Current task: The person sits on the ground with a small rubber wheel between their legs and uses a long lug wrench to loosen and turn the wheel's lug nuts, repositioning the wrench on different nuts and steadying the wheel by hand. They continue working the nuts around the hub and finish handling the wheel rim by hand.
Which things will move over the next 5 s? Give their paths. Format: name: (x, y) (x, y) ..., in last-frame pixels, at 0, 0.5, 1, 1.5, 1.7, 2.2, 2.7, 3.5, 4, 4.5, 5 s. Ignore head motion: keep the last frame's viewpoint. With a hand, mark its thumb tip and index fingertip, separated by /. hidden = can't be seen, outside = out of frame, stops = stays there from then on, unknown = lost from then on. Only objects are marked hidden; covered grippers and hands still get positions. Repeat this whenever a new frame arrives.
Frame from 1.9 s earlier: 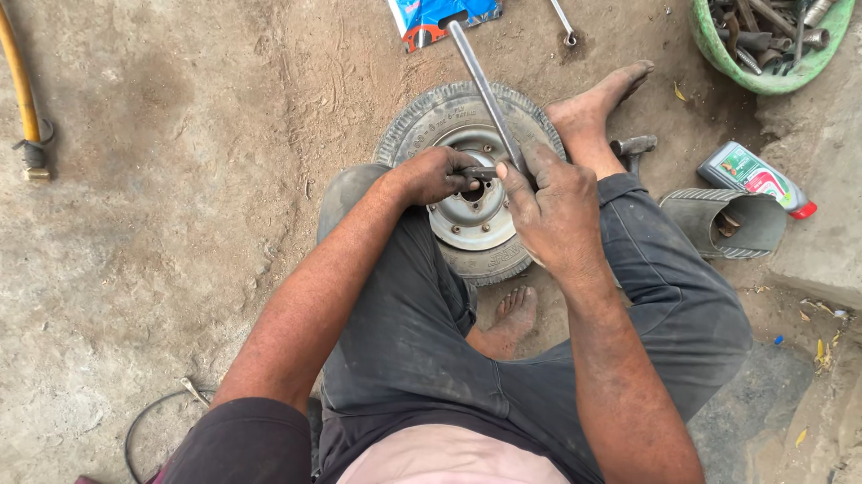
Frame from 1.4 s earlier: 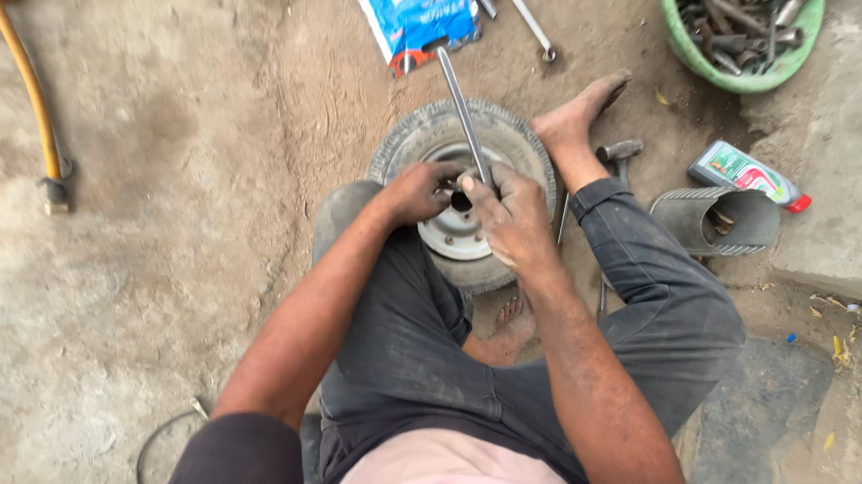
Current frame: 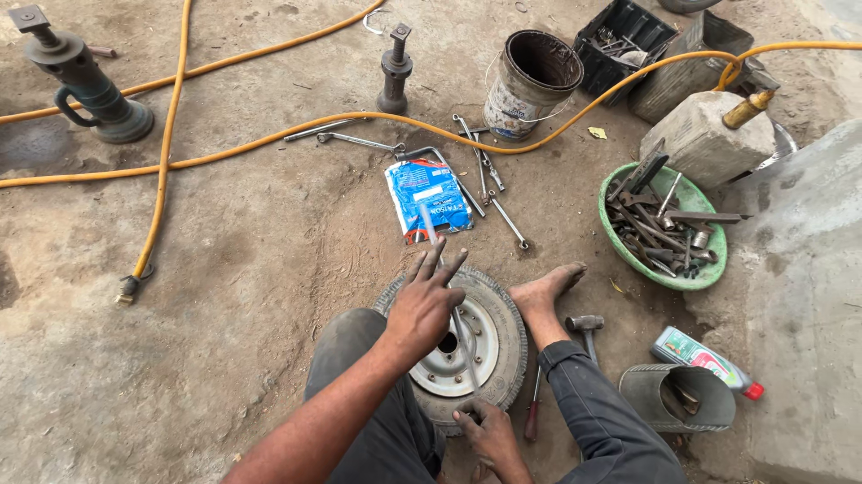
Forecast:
long metal T-handle lug wrench: (448, 298) (455, 318) (446, 335) (434, 286) (431, 291) (453, 325) (439, 297) (447, 315) (446, 301) (438, 315) (448, 320)
left hand: (448, 304)/(448, 307) (447, 325)/(465, 331) (464, 296)/(436, 255) (456, 291)/(449, 283) (441, 292)/(434, 262) (461, 308)/(406, 256) (462, 326)/(476, 324) (444, 305)/(436, 263) (438, 311)/(455, 314) (435, 306)/(437, 313) (440, 342)/(466, 313)
right hand: (457, 415)/(462, 414) (451, 420)/(457, 419) (449, 425)/(453, 423) (447, 426)/(453, 425) (445, 425)/(451, 425) (442, 424)/(449, 424) (441, 423)/(446, 422) stops

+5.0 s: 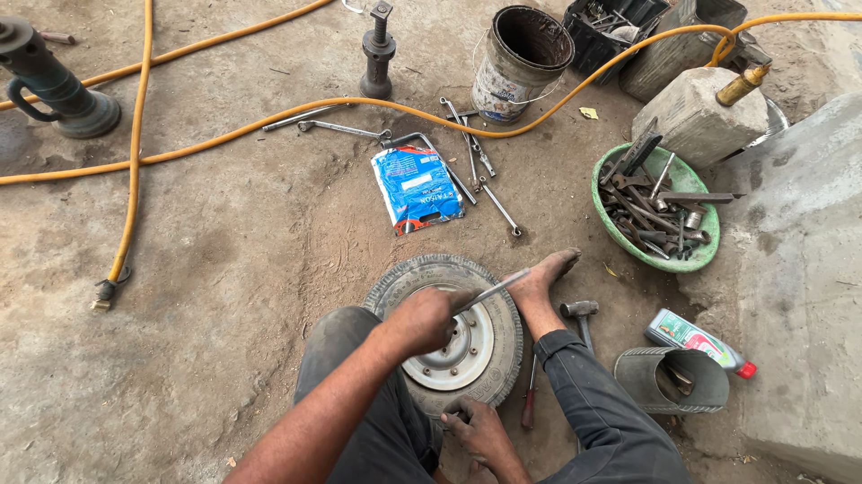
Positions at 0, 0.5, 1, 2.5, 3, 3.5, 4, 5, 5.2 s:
long metal T-handle lug wrench: (454, 311) (438, 290) (429, 287) (458, 289) (458, 305) (458, 332) (521, 367) (546, 350) (557, 353)
left hand: (446, 334)/(472, 303) (479, 289)/(459, 286) (448, 308)/(463, 285) (387, 206)/(392, 202) (398, 203)/(400, 205) (402, 239)/(412, 239) (368, 292)/(372, 283) (375, 299)/(380, 293) (386, 310)/(387, 305)
right hand: (445, 417)/(448, 414) (443, 419)/(448, 418) (442, 419)/(446, 417) (477, 313)/(512, 316) (476, 327)/(510, 341) (438, 339)/(463, 333) (509, 364)/(522, 369) (533, 354)/(548, 353) (546, 357)/(556, 362)

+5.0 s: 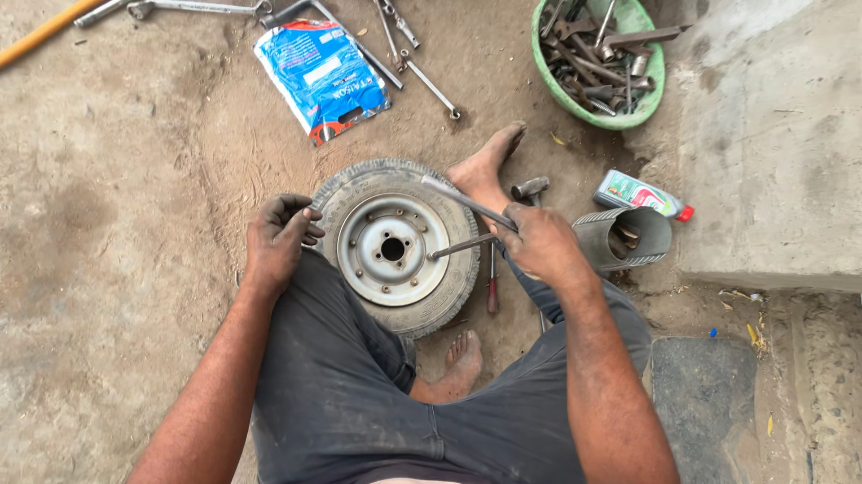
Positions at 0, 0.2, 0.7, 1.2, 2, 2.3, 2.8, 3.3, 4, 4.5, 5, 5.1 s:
long metal T-handle lug wrench: (509, 225) (521, 224) (512, 250) (510, 254) (498, 251) (487, 247) (478, 227) (447, 274) (464, 228) (480, 248) (475, 235) (481, 233)
left hand: (306, 210)/(310, 201) (323, 219)/(322, 213) (335, 243)/(330, 236) (467, 296)/(460, 285) (482, 264)/(527, 206) (436, 311)/(469, 250) (461, 107)/(441, 100) (472, 304)/(474, 257) (521, 154)/(486, 102) (425, 304)/(457, 260) (406, 171)/(397, 175) (439, 136)/(427, 132)
right hand: (497, 231)/(511, 227) (510, 231)/(521, 234) (485, 263)/(479, 255) (533, 206)/(592, 198) (469, 318)/(473, 303) (554, 175)/(578, 155) (530, 290)/(511, 317) (517, 266)/(496, 281) (445, 287)/(442, 283) (567, 223)/(565, 222) (562, 245)/(552, 258) (536, 278)/(525, 291)

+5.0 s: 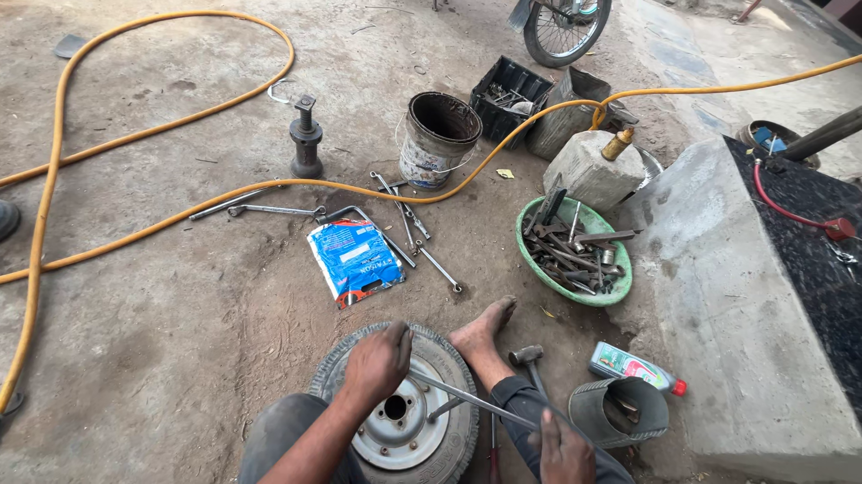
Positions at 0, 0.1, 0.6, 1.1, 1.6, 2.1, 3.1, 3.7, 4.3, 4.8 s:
long metal T-handle lug wrench: (466, 397) (472, 396) (440, 442) (457, 427) (460, 422) (460, 412) (461, 432) (477, 407) (462, 411) (481, 395)
left hand: (409, 335)/(402, 338) (437, 309)/(429, 306) (463, 464)/(481, 416) (409, 357)/(401, 342) (480, 428)/(500, 383) (416, 408)/(406, 412) (405, 479)/(386, 461) (514, 336)/(510, 301) (446, 465)/(438, 412) (467, 314)/(457, 296)
right hand: (548, 412)/(542, 427) (527, 447)/(518, 464) (469, 450)/(457, 462) (519, 447)/(506, 476) outside (540, 376)/(541, 378) (539, 381)/(539, 370) (444, 470)/(445, 467) (518, 348)/(529, 332) (517, 465)/outside

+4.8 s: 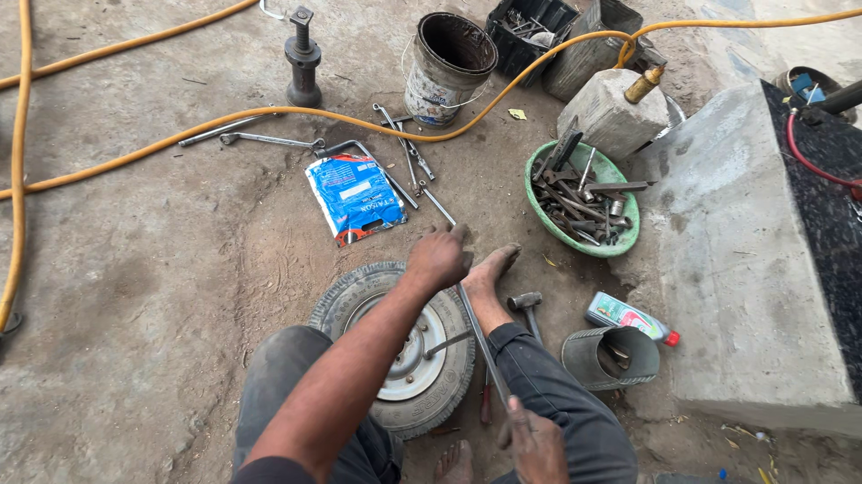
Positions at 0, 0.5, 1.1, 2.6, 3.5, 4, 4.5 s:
long metal T-handle lug wrench: (478, 332) (442, 365) (450, 316) (459, 355) (454, 326) (454, 345) (473, 323)
left hand: (469, 251)/(460, 234) (477, 391)/(460, 344) (424, 238)/(414, 210) (571, 375)/(552, 342) (472, 246)/(472, 217) (421, 373)/(428, 331) (434, 265)/(424, 250)
right hand: (509, 397)/(504, 437) (457, 367)/(446, 382) (496, 370)/(482, 396) (414, 409)/(413, 401) (445, 393)/(440, 426) (527, 354)/(512, 357) (541, 361)/(540, 368)

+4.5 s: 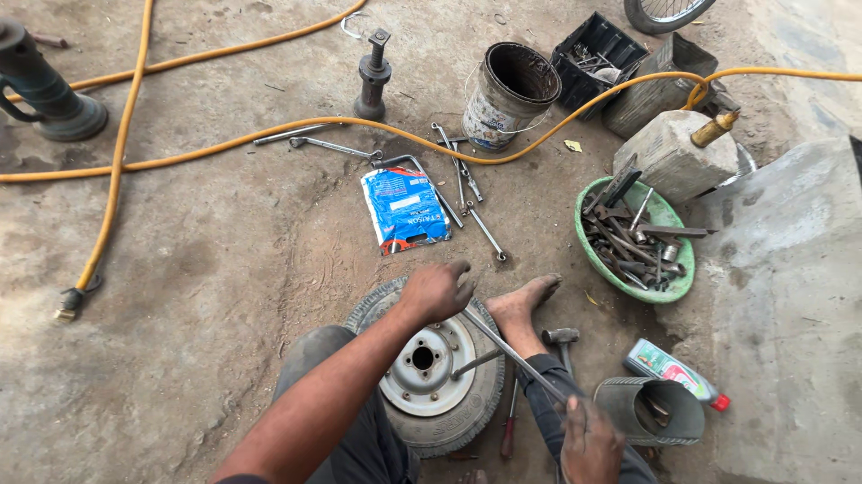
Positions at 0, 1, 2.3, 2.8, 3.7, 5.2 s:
long metal T-handle lug wrench: (506, 350) (478, 380) (503, 354) (525, 360) (517, 380) (475, 438)
left hand: (474, 285)/(466, 269) (443, 360)/(424, 353) (446, 306)/(461, 281) (496, 278)/(506, 269) (539, 338)/(540, 287) (419, 424)/(451, 404)
right hand: (573, 401)/(571, 409) (564, 388)/(554, 392) (579, 385)/(585, 380) (540, 424)/(557, 457) (471, 436)/(462, 447) outside

